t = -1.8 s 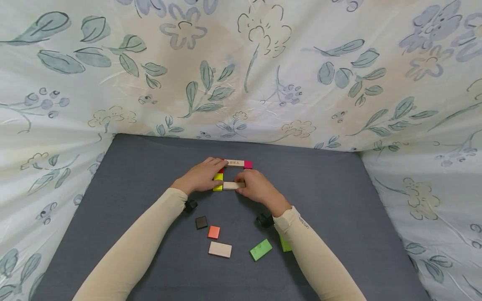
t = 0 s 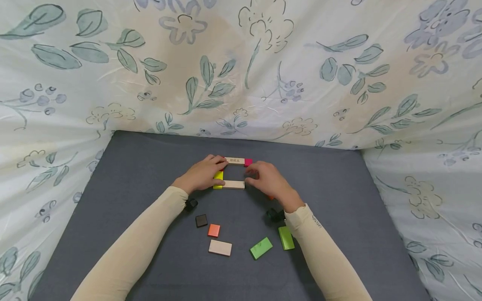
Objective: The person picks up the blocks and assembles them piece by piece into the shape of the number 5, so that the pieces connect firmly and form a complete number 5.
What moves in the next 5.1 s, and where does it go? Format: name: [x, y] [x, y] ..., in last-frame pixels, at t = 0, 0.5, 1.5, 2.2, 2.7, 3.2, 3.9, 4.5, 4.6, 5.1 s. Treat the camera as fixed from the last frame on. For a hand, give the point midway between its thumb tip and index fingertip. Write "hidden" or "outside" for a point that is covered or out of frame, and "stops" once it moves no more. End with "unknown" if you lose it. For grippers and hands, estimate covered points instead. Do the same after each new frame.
small orange square block: hidden [271, 194] [271, 193] [264, 186] [259, 183] [255, 182] [250, 184] stops
right hand: [247, 178] [270, 186] [273, 195] [266, 189] [259, 186] [256, 186] [251, 187] stops

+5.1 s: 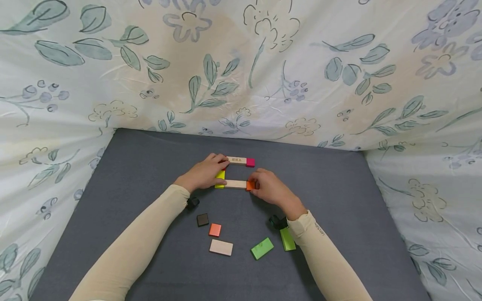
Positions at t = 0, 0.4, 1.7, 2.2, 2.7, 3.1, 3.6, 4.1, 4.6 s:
right hand: [251, 188] [251, 188] [270, 188] [288, 199] [292, 217] [287, 234] [288, 242] stops

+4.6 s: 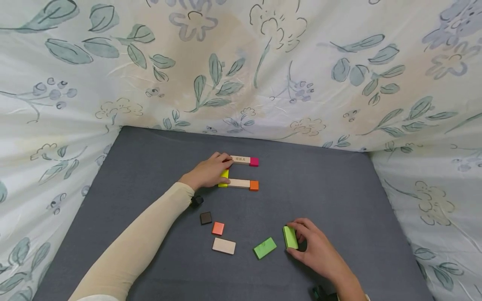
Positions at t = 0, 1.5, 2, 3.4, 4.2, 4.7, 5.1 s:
lime green rectangular block: [291, 237] [274, 215] [268, 207] [256, 198] stops
right hand: [288, 240] [272, 218] [266, 209] [254, 200] [253, 199] [253, 198] [257, 192]

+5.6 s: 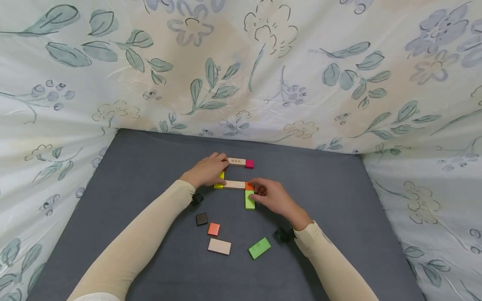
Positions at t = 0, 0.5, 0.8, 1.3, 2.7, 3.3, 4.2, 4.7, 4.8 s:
green rectangular block: [259, 248] [259, 248] [259, 248] [259, 248] [260, 247] [260, 247] [252, 230] [249, 222] [249, 220]
left hand: [230, 175] [230, 175] [230, 175] [232, 173] [265, 251] [263, 250] [255, 232] [251, 223] [250, 221]

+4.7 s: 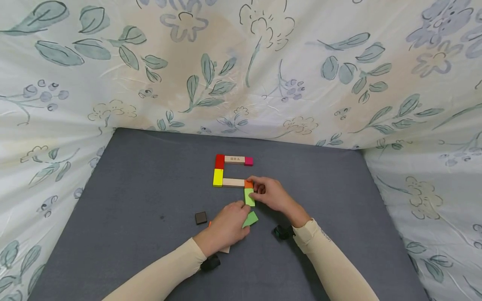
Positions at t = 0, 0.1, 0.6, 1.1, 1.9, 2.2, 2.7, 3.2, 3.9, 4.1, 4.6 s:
wide beige wooden block: [224, 249] [224, 249] [224, 249] [224, 249] [224, 249] [224, 249] [224, 249] [224, 249] [224, 249] [224, 249] [213, 243]
left hand: [251, 221] [250, 220] [249, 217] [249, 217] [248, 218] [249, 218] [249, 218] [247, 217] [225, 228] [223, 238] [226, 248]
right hand: [249, 188] [249, 189] [250, 188] [249, 188] [249, 189] [249, 189] [249, 190] [251, 191] [259, 212] [257, 219] [254, 223]

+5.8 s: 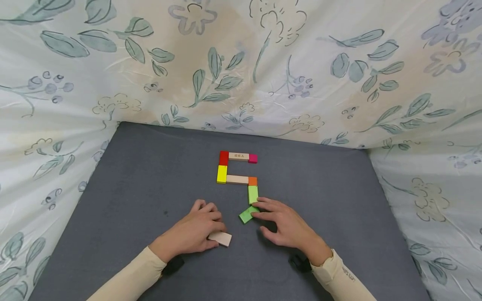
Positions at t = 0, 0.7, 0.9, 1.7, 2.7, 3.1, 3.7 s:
wide beige wooden block: [221, 237] [229, 225] [230, 224] [231, 221] stops
left hand: [223, 241] [231, 229] [233, 227] [233, 225] stops

